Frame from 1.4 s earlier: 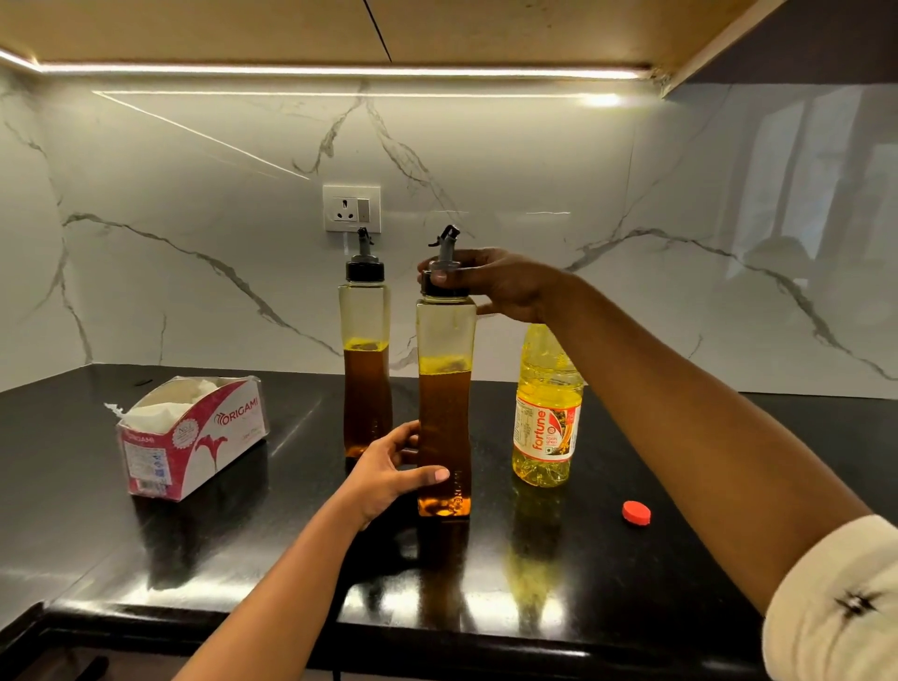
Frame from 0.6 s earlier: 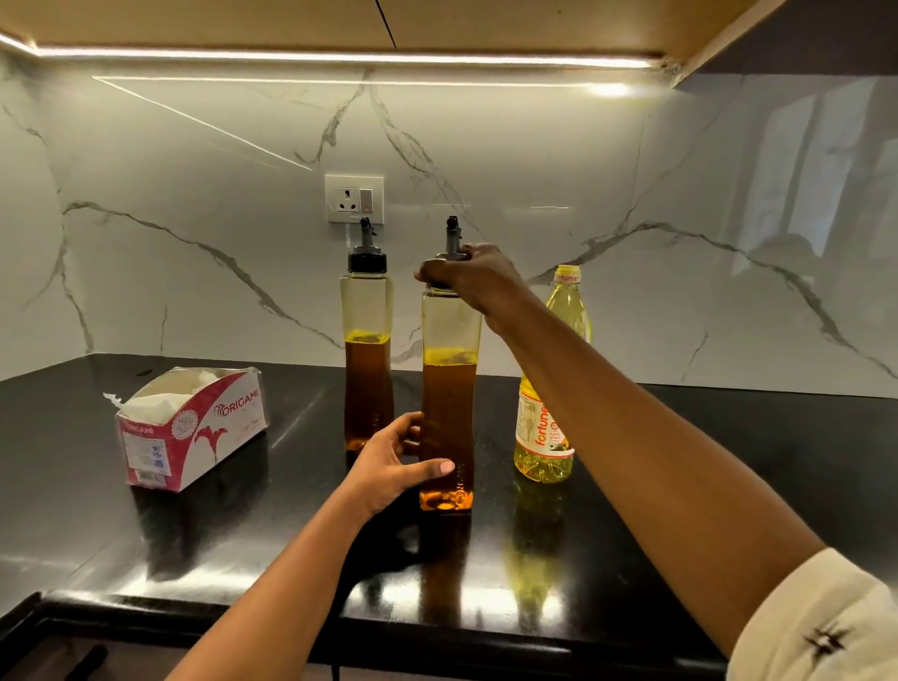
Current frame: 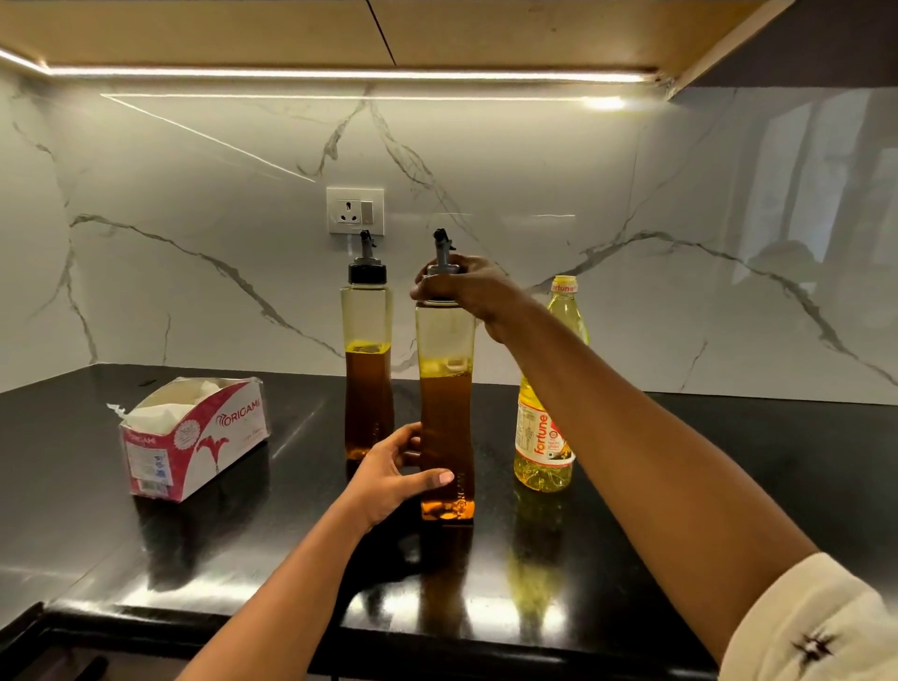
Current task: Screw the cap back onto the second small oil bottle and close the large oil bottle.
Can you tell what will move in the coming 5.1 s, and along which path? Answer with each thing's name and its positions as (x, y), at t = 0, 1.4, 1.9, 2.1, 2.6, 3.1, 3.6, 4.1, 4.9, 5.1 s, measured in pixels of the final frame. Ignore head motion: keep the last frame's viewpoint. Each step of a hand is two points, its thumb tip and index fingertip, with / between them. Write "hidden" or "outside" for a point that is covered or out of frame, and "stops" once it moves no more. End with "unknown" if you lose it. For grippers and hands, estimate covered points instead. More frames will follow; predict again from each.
small square oil dispenser bottle: (446, 404) (441, 372) stops
large Fortune oil bottle: (547, 393) (547, 393) (547, 393) (554, 385) (522, 405) (482, 411) (482, 415) (483, 414) (496, 406) (532, 392)
red bottle cap: (637, 518) (637, 518) (637, 518) (641, 527) (587, 364) (489, 276) (490, 285) (490, 287) (501, 282) (541, 280)
left hand: (454, 481)/(436, 433) (437, 447)/(417, 406) (565, 407)/(510, 349) (585, 414)/(511, 352) (552, 444)/(501, 380) (507, 462)/(467, 391) (509, 459)/(469, 394) (507, 458)/(462, 391) (504, 492)/(472, 437) (529, 470)/(501, 422)
right hand: (409, 291)/(417, 282) (441, 454)/(466, 414) (569, 461)/(582, 442) (610, 526)/(615, 489) (585, 367)/(578, 361) (499, 285)/(475, 271) (469, 283)/(493, 286) (464, 284)/(495, 279) (489, 504)/(509, 431) (524, 478)/(541, 417)

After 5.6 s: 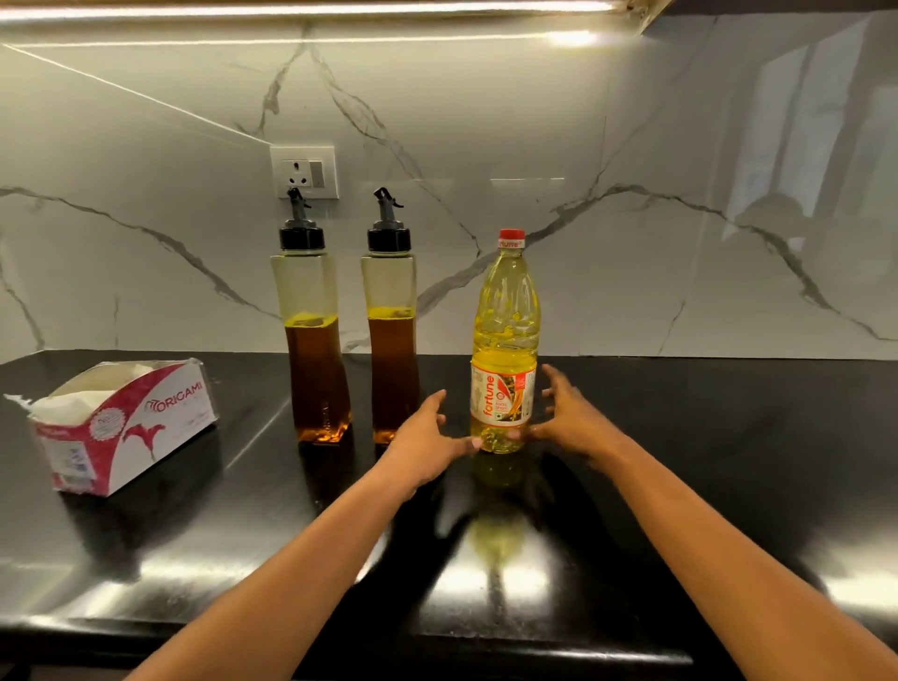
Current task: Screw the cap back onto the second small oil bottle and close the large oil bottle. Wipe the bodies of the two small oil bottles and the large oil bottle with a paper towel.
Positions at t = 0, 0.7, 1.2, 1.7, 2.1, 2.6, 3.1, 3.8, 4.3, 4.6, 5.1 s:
small square oil dispenser bottle: (313, 345) (313, 345) (313, 345) (313, 345) (313, 345) (313, 345) (313, 345) (291, 370) (290, 381) stops
white paper towel: (70, 406) (70, 406) (80, 399) (88, 304) (200, 352) (309, 440) (321, 414) (363, 385) (308, 368) (322, 302) (305, 313)
left hand: (483, 440)/(447, 388) (126, 439)/outside (125, 440)/(45, 414) (113, 431)/(27, 424) (127, 361)/(159, 359) (297, 430)/(319, 422) (269, 370)/(260, 358) (287, 302)/(284, 278) (258, 249)/(267, 242) (267, 246)/(274, 240) (259, 249)/(267, 240)
right hand: (507, 436)/(538, 370) (149, 380)/(151, 372) (83, 409)/(90, 389) (114, 275)/(124, 270) (232, 321)/(235, 322) (329, 362)/(343, 378) (352, 387)/(352, 386) (375, 370)/(367, 354) (305, 326)/(315, 334) (341, 257)/(314, 297) (319, 264)/(313, 286)

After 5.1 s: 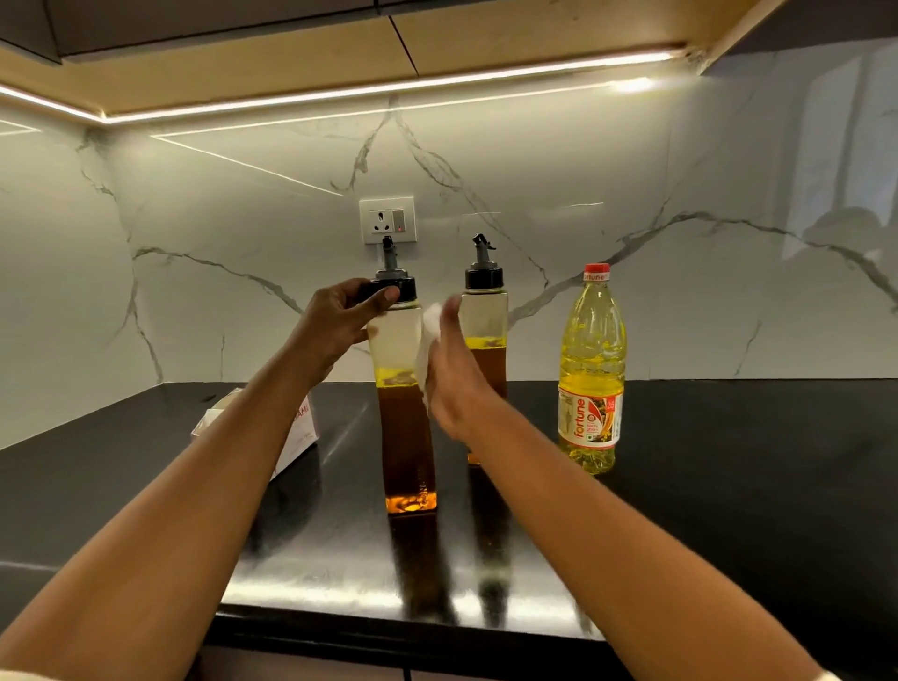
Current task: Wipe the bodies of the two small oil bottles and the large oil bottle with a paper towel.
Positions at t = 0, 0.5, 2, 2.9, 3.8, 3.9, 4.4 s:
white paper towel: (428, 344) (454, 423) (440, 321) (444, 327) (445, 429) (438, 310) (461, 406)
left hand: (391, 291)/(394, 284) (386, 284)/(399, 269) (387, 296)/(396, 273) (404, 301)/(402, 270) (407, 298)/(407, 268) (404, 297)/(403, 267) (393, 298)/(399, 267)
right hand: (447, 303)/(427, 321) (393, 456)/(421, 430) (458, 294)/(433, 307) (434, 315)/(421, 322) (454, 343)/(438, 375) (455, 276)/(430, 299) (404, 433)/(431, 405)

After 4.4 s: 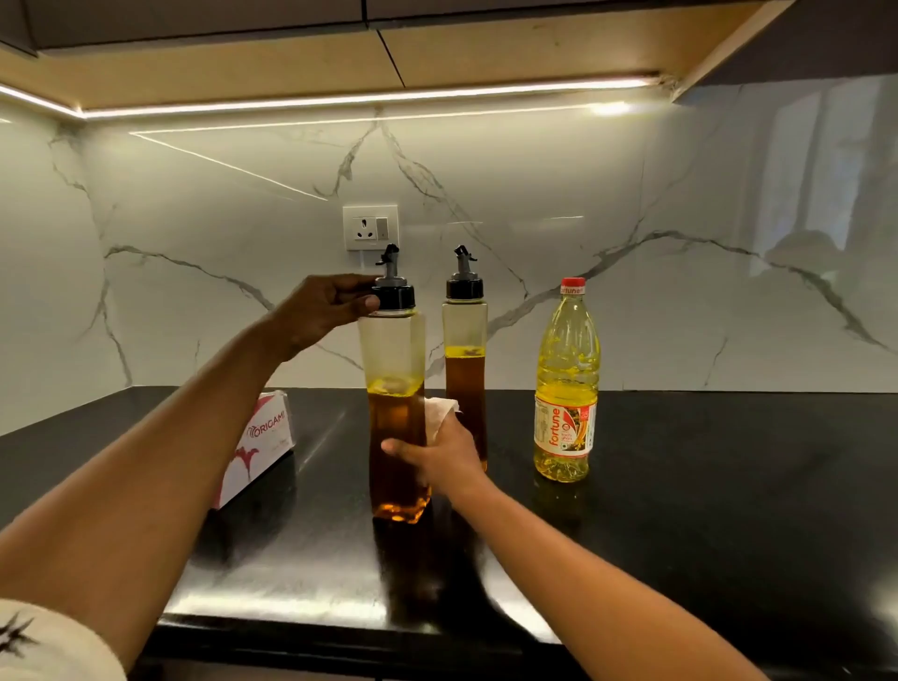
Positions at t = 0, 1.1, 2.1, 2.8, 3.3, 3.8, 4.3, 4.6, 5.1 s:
white paper towel: (439, 414) (409, 380) (423, 381) (402, 314) (403, 302) (412, 296) (411, 314) (429, 332) (434, 340)
left hand: (374, 306)/(381, 275) (385, 302)/(388, 276) (396, 310)/(386, 275) (381, 355)/(379, 332) (379, 355)/(383, 333) (409, 384)/(369, 331) (401, 386)/(366, 330) (391, 387)/(372, 336) (417, 425)/(382, 359)
right hand: (382, 440)/(409, 412) (434, 331)/(413, 347) (371, 399)/(419, 375) (408, 314)/(405, 303) (411, 309)/(407, 306) (423, 301)/(412, 290) (438, 277)/(402, 290) (444, 267)/(410, 289) (447, 266)/(409, 290)

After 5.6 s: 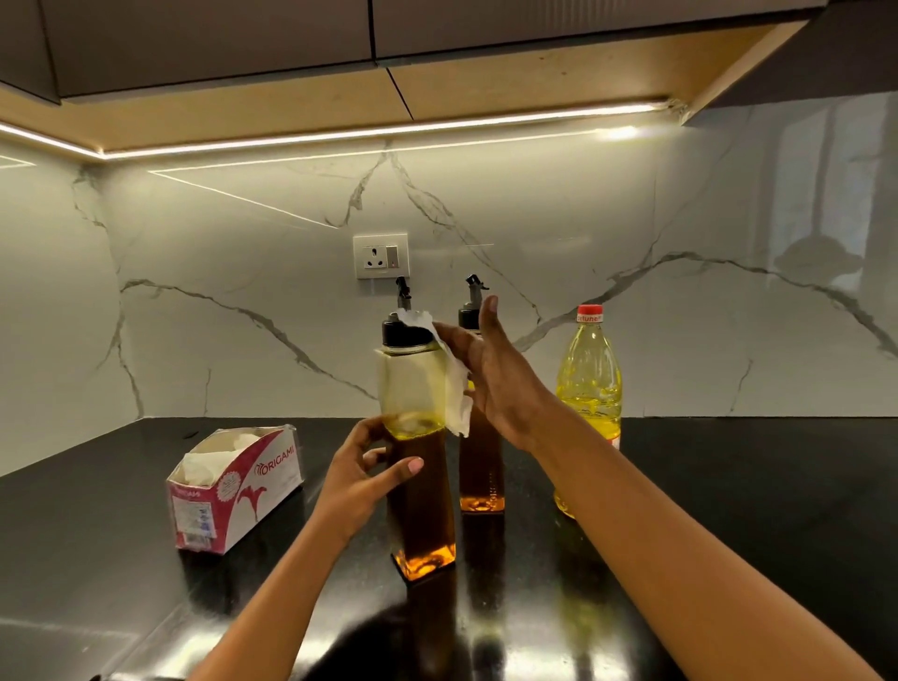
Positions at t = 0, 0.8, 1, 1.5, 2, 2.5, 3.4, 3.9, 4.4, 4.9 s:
small square oil dispenser bottle: (418, 455) (413, 459) (421, 460) (420, 460) (416, 459) (426, 458) (430, 459) (398, 435) (389, 417) (399, 434)
white paper towel: (452, 376) (440, 380) (438, 368) (441, 367) (439, 370) (449, 359) (462, 409) (472, 486) (480, 478) (505, 445)
left hand: (424, 469)/(403, 421) (416, 471)/(386, 411) (441, 490)/(401, 414) (421, 485)/(403, 417) (448, 497)/(399, 416) (422, 501)/(406, 443) (430, 508)/(411, 450) (399, 479)/(386, 432) (382, 455)/(382, 421) (457, 361)/(443, 321)
right hand: (485, 302)/(424, 325) (458, 297)/(420, 321) (448, 288)/(420, 307) (452, 287)/(411, 316) (445, 294)/(417, 318) (443, 310)/(426, 328) (455, 356)/(431, 360) (471, 469)/(465, 459) (496, 451)/(484, 447) (534, 435)/(515, 426)

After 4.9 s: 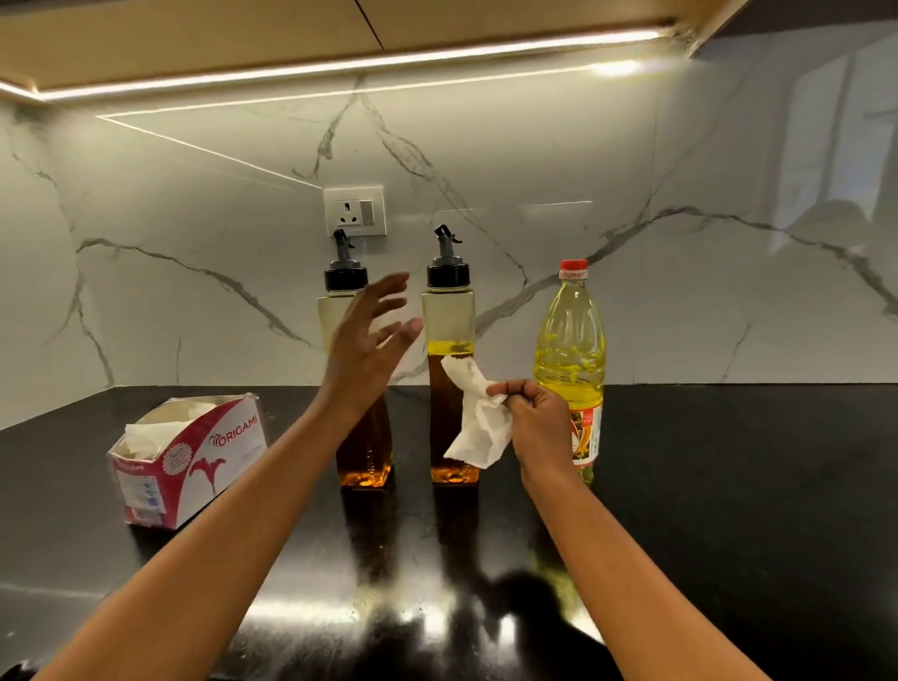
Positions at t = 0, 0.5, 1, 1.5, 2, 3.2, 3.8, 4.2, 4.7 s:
small square oil dispenser bottle: (450, 383) (454, 393) (420, 430) (416, 433) (413, 430) (415, 429) (410, 428) stops
black pour-spout cap: (448, 270) (442, 271) (411, 279) (411, 277) (412, 278) (416, 277) (409, 278) stops
white paper towel: (477, 414) (485, 386) (484, 377) (448, 310) (466, 344) (455, 392) (448, 324) (456, 499) (462, 408)
left hand: (421, 322)/(406, 276) (451, 292)/(446, 286) (416, 305)/(417, 295) (421, 302)/(417, 289) (421, 306)/(420, 294) (425, 302)/(420, 290) (419, 300)/(414, 288) (418, 302)/(411, 289) (405, 299)/(402, 284)
right hand: (509, 403)/(487, 394) (499, 403)/(497, 360) (491, 381)/(500, 364) (451, 306)/(440, 295) (476, 330)/(488, 317) (475, 327)/(424, 348) (484, 257)/(427, 288) (459, 418)/(407, 450) (443, 412)/(426, 403)

